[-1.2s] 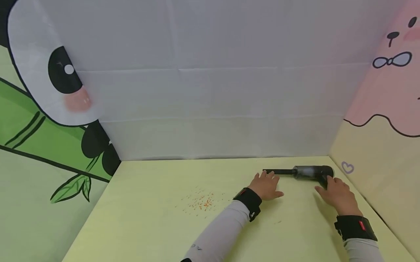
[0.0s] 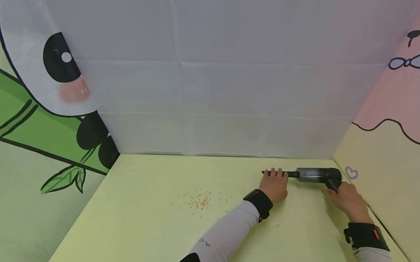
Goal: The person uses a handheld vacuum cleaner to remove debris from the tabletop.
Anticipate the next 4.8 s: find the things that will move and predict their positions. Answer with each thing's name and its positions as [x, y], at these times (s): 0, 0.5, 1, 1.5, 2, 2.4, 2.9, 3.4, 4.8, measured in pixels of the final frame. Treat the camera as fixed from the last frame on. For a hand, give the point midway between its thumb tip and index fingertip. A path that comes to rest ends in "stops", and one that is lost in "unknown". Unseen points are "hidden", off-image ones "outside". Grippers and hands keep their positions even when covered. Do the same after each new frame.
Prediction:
black handheld vacuum cleaner: [318, 175] [323, 188] [326, 199] [326, 204] [317, 200] [313, 197] [307, 193] [302, 191] [292, 180]
left hand: [280, 182] [281, 188] [282, 198] [282, 205] [275, 201] [272, 197] [267, 192] [263, 191] [253, 185]
right hand: [327, 189] [333, 207] [336, 216] [338, 224] [328, 218] [323, 213] [317, 210] [311, 208] [300, 196]

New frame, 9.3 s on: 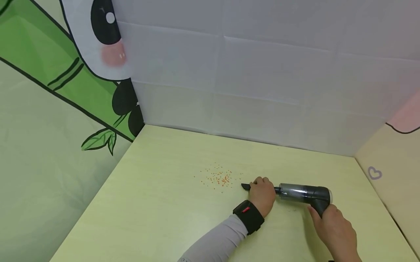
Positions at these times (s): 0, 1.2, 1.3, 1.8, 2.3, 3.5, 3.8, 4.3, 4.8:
black handheld vacuum cleaner: [304, 194] [302, 183] [301, 182] [303, 182] [304, 182] [294, 179] [292, 179] [292, 182] [292, 185]
left hand: [261, 190] [261, 181] [260, 181] [261, 181] [262, 179] [254, 177] [252, 177] [252, 181] [250, 183]
right hand: [311, 212] [309, 200] [308, 200] [309, 200] [310, 199] [300, 197] [299, 197] [299, 199] [299, 203]

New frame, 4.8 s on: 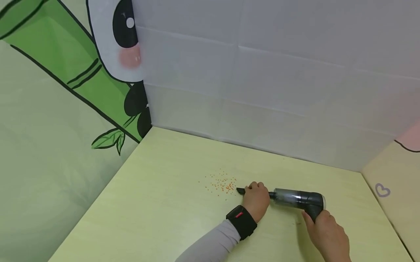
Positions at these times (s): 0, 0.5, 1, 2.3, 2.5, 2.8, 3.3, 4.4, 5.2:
black handheld vacuum cleaner: [299, 199] [298, 203] [296, 206] [299, 211] [300, 206] [298, 199] [296, 193] stops
left hand: [255, 194] [254, 196] [251, 200] [254, 202] [256, 197] [256, 190] [255, 184] stops
right hand: [305, 217] [303, 221] [302, 225] [305, 231] [305, 226] [303, 220] [300, 212] stops

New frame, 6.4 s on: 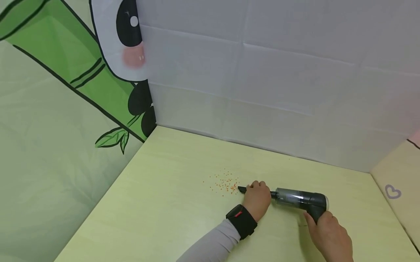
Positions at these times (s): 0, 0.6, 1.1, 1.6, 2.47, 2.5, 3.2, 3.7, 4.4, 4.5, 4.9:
black handheld vacuum cleaner: [301, 199] [300, 203] [300, 206] [298, 214] [297, 215] [297, 215] [301, 208] [302, 203] [303, 193] [303, 193] [301, 191]
left hand: [257, 192] [256, 196] [254, 198] [252, 205] [251, 205] [251, 204] [255, 199] [256, 194] [259, 186] stops
right hand: [306, 218] [306, 222] [306, 226] [305, 236] [303, 236] [303, 236] [306, 228] [307, 221] [308, 211] [307, 210] [305, 209]

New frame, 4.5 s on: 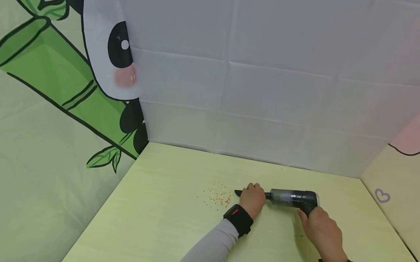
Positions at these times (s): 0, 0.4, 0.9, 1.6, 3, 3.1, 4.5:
black handheld vacuum cleaner: [294, 198] [291, 196] [290, 199] [289, 205] [289, 212] stops
left hand: [252, 194] [250, 193] [249, 195] [246, 201] [245, 207] stops
right hand: [299, 215] [297, 214] [296, 215] [295, 223] [296, 231] stops

